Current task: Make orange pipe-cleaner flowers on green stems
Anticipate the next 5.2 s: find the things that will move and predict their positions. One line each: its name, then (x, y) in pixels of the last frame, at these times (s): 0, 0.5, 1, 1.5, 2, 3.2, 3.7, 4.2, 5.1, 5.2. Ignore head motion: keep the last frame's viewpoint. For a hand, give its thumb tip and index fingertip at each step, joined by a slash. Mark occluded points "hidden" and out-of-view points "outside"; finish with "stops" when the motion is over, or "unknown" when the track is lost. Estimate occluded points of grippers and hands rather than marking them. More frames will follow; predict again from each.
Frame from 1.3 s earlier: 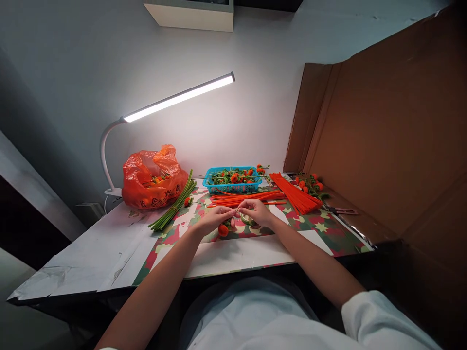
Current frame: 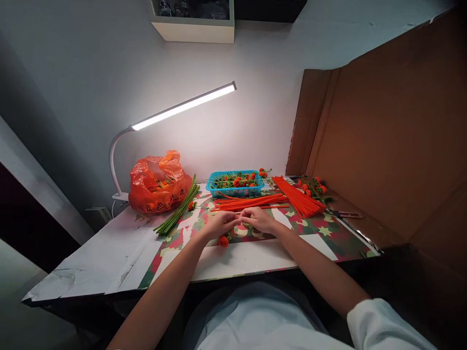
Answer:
orange pipe-cleaner flower with green stem: (225, 239) (220, 234) (231, 204) (237, 203) (237, 207) (243, 208) (243, 206) (242, 205) (243, 210) (242, 210)
left hand: (243, 221)/(238, 228) (240, 208)/(237, 210) (223, 186)/(225, 192) (225, 197)/(228, 199) (243, 195)/(242, 202) (246, 211)/(242, 208) (243, 206)/(243, 205) (239, 201)/(238, 204) (243, 206)/(240, 206) (241, 205)/(238, 208)
right hand: (239, 219)/(240, 223) (239, 219)/(241, 228) (240, 216)/(241, 222) (244, 204)/(238, 200) (239, 216)/(235, 209) (246, 206)/(248, 214) (247, 208)/(248, 210) (247, 209)/(247, 213) stops

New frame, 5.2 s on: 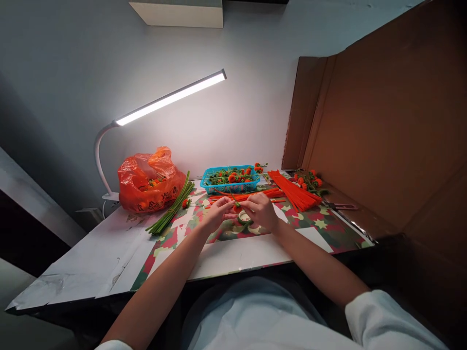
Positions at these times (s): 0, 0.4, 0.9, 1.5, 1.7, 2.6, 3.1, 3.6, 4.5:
left hand: (236, 202)/(233, 204) (237, 210)/(235, 212) (238, 203)/(234, 209) (235, 199)/(233, 206) (237, 202)/(234, 207) (237, 203)/(238, 195) (238, 202)/(235, 201) stops

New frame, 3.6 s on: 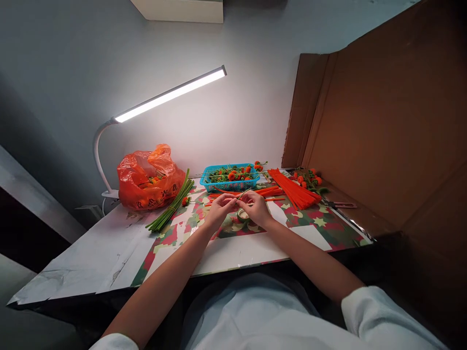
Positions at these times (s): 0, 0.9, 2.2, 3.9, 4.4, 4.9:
orange pipe-cleaner flower with green stem: (236, 196) (238, 199) (238, 200) (239, 209) (241, 209) (240, 198)
left hand: (237, 199)/(237, 199) (238, 199)/(236, 201) (241, 206)/(239, 205) (244, 216)/(251, 197) (240, 207)/(239, 208) (238, 200)/(241, 201)
right hand: (238, 200)/(240, 202) (241, 203)/(239, 201) (238, 200)/(242, 208) (235, 208)/(230, 206) (240, 208)/(240, 212) (242, 199)/(241, 202)

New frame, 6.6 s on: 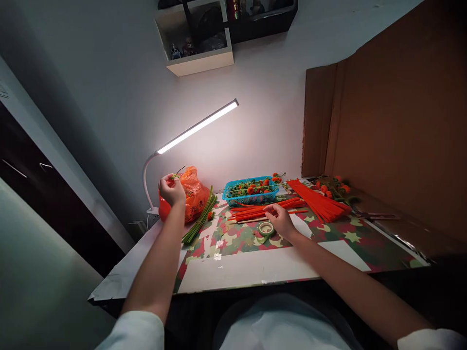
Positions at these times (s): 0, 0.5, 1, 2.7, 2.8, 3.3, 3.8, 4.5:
orange pipe cleaner: hidden hidden (249, 207) (291, 164) (284, 176) (252, 199) (244, 194) (242, 161)
orange pipe cleaner: hidden hidden (254, 207) (288, 150) (280, 165) (260, 199) (254, 194) (251, 167)
left hand: (193, 176)/(191, 172) (227, 191)/(225, 186) (246, 216)/(246, 211) (237, 205)/(236, 202) (236, 205)/(236, 201) (254, 201)/(257, 202) (250, 183)/(255, 194) (244, 163)/(242, 177)
right hand: (267, 213)/(264, 212) (250, 210)/(250, 205) (249, 209)/(249, 204) (291, 159)/(286, 160) (286, 170)/(282, 173) (258, 202)/(254, 205) (249, 193)/(249, 200) (255, 164)/(251, 165)

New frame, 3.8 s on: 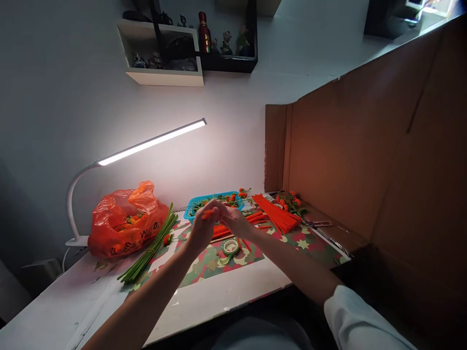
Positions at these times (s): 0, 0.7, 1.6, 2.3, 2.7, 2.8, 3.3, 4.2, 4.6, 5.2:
orange pipe cleaner: (209, 214) (207, 181) (173, 271) (173, 272) (174, 272) (176, 270) (178, 262) (176, 259) (176, 252) (179, 250)
orange pipe cleaner: (219, 213) (217, 187) (264, 247) (266, 247) (265, 247) (265, 247) (266, 248) (275, 248) (266, 239) (271, 240)
left hand: (215, 203)/(220, 214) (209, 183)/(206, 197) (221, 236)/(220, 238) (222, 236)/(222, 238) (221, 235)/(221, 237) (222, 236)/(222, 237) (221, 235)/(221, 239) (222, 237)/(218, 245) (218, 239)/(216, 247) (224, 245)/(220, 252)
right hand: (215, 212)/(214, 219) (220, 184)/(216, 185) (223, 234)/(222, 239) (223, 237)/(230, 243) (222, 235)/(228, 242) (222, 236)/(229, 243) (222, 235)/(226, 241) (221, 241)/(229, 243) (220, 240)/(228, 243) (222, 244)/(228, 247)

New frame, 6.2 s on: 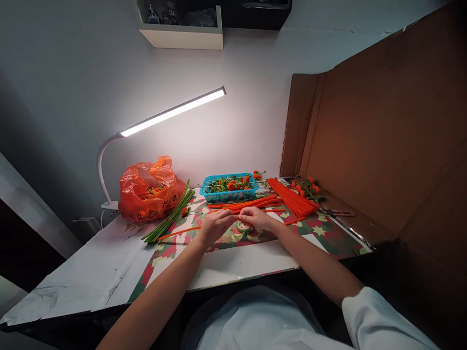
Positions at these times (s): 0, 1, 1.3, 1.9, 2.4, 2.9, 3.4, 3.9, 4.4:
orange pipe cleaner: (193, 228) (193, 234) (182, 244) (197, 230) (183, 239) (196, 230) (199, 224) (201, 220) (197, 227)
orange pipe cleaner: (287, 223) (294, 223) (281, 218) (293, 224) (282, 216) (290, 223) (281, 223) (290, 223) (267, 240)
right hand: (236, 217)/(242, 222) (237, 219)/(244, 224) (237, 219)/(240, 221) (241, 222)/(244, 227) (239, 226)/(242, 226) (239, 220)/(244, 223) (240, 226)/(243, 226) (241, 223)/(250, 223) (242, 221)/(251, 220)

